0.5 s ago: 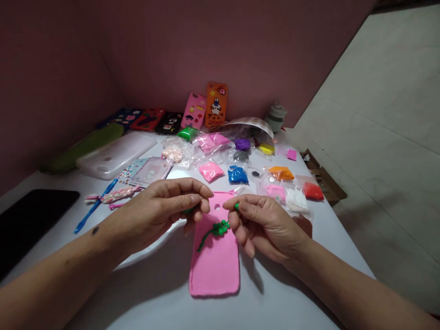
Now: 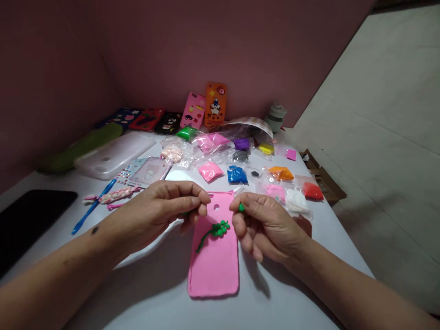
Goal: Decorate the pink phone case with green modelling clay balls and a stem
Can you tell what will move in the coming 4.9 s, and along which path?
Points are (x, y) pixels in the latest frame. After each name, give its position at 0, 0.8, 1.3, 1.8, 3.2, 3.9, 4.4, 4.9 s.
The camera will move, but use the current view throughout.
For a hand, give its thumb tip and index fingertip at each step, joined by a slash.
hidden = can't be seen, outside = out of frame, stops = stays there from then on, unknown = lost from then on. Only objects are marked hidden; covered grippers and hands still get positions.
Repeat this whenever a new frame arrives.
green clay lump: (187, 214) (186, 214) hidden hidden (195, 227) (198, 217) (193, 218) (187, 219)
small green clay ball: (241, 208) (239, 211) (236, 212) (236, 210) hidden (221, 227) (231, 211) (229, 215)
left hand: (211, 205)/(211, 207) (212, 205)/(211, 205) (215, 205)/(208, 213) (216, 204)/(207, 214) (221, 228)/(219, 243) (224, 229)/(219, 229) (211, 205)/(202, 216) (217, 201)/(200, 215)
right hand: (242, 197)/(232, 209) (239, 200)/(232, 209) (236, 211)/(237, 208) (234, 211)/(236, 207) (218, 230)/(216, 206) (221, 224)/(220, 204) (228, 209)/(227, 198) (226, 209)/(221, 209)

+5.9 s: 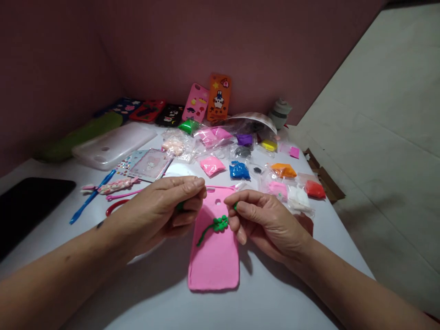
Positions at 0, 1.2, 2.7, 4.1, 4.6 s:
green clay lump: (181, 206) (182, 202) (182, 204) (192, 210) (196, 222)
small green clay ball: (235, 207) (238, 206) (239, 206) (234, 211) (227, 226)
left hand: (210, 181)/(192, 203) (213, 190)/(196, 201) (216, 191)/(200, 201) (229, 215)/(226, 207) (231, 227)/(231, 231)
right hand: (232, 202)/(226, 203) (236, 205)/(228, 199) (238, 199)/(231, 204) (232, 201)/(236, 216) (224, 213)/(227, 233)

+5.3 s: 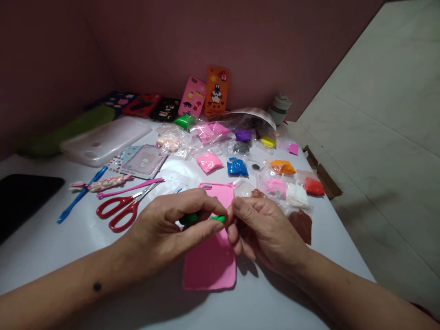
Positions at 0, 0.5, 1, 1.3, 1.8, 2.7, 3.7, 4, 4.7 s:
green clay lump: (189, 219) (185, 212) (188, 217) (188, 212) (188, 213) (206, 215) (212, 225) (216, 219) (210, 221)
small green clay ball: (219, 219) (207, 222) (209, 221) (208, 221) (208, 221) hidden hidden hidden hidden
left hand: (216, 218)/(225, 223) (202, 216)/(207, 224) (206, 217)/(209, 224) (210, 222)/(204, 223) (206, 212)/(205, 224) (210, 226)/(225, 222) (226, 234)/(220, 227) (224, 233)/(226, 224) (218, 229)/(226, 230)
right hand: (228, 195)/(224, 228) (237, 181)/(236, 204) (231, 185)/(230, 208) (231, 186)/(230, 207) (230, 186)/(230, 207) (237, 197)/(235, 218) (223, 224)/(225, 237) (224, 209)/(232, 232) (217, 223)/(228, 237)

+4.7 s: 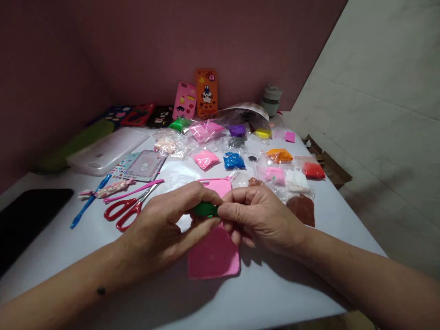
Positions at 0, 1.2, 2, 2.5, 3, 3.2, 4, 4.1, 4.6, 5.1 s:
green clay lump: (205, 210) (173, 182) (174, 182) (174, 182) (175, 182) (176, 182) (173, 183) (173, 183) (171, 183) hidden
left hand: (214, 216)/(222, 217) (211, 187)/(198, 197) (208, 185)/(199, 197) (211, 188)/(199, 195) (207, 186)/(199, 195) (206, 187)/(198, 197) (206, 180)/(198, 199) (207, 185)/(203, 194) (207, 181)/(200, 198) (206, 182)/(200, 199)
right hand: (211, 210)/(225, 223) (221, 196)/(217, 194) (224, 194)/(216, 196) (224, 190)/(220, 191) (225, 195)/(216, 200) (225, 194)/(226, 203) (225, 193)/(216, 192) (228, 187)/(220, 197) (221, 196)/(228, 197) (221, 201)/(223, 195)

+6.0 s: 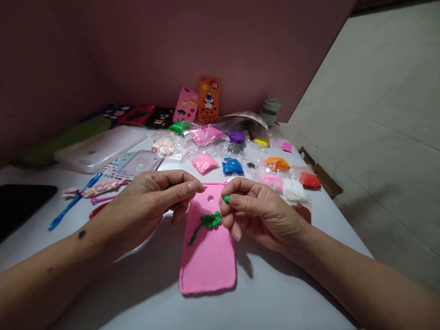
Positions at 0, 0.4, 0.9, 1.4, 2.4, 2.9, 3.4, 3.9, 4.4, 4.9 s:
green clay lump: hidden (173, 189) (175, 191) (176, 194) hidden hidden hidden hidden (186, 191) (195, 196)
small green clay ball: (227, 199) (226, 199) (224, 199) (222, 204) (205, 224) (205, 226) (204, 228) (207, 227) hidden hidden
left hand: (208, 188)/(198, 205) (207, 186)/(199, 207) (210, 191)/(206, 202) (209, 198)/(207, 204) (197, 216)/(207, 232) unknown
right hand: (225, 197)/(225, 196) (225, 193)/(223, 197) (222, 195)/(218, 194) (217, 205)/(218, 198) (225, 188)/(223, 191) (225, 189)/(224, 193) (225, 191)/(224, 194) (224, 191)/(223, 196) (227, 190)/(223, 192) (214, 216)/(215, 197)

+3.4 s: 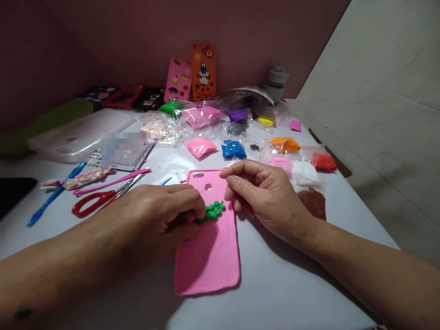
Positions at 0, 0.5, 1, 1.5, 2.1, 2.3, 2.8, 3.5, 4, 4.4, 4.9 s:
green clay lump: hidden hidden (169, 178) (177, 184) (195, 201) (198, 203) (195, 200) hidden hidden (144, 186) (149, 187)
left hand: (197, 220)/(197, 234) (195, 215)/(196, 232) (189, 189)/(199, 182) (188, 163)/(196, 191) (210, 216)/(205, 205) (215, 216)/(202, 207) (207, 208)/(212, 205) (181, 160)/(190, 181) (192, 170)/(196, 178) (184, 154)/(189, 180) (192, 158)/(189, 185)
right hand: (223, 177)/(222, 181) (222, 177)/(221, 183) (225, 176)/(220, 178) (206, 210)/(205, 185) (212, 207)/(204, 224) (214, 206)/(212, 217) (200, 202)/(213, 206) (220, 160)/(216, 175) (220, 168)/(218, 181) (214, 178)/(214, 179) (216, 175)/(210, 178)

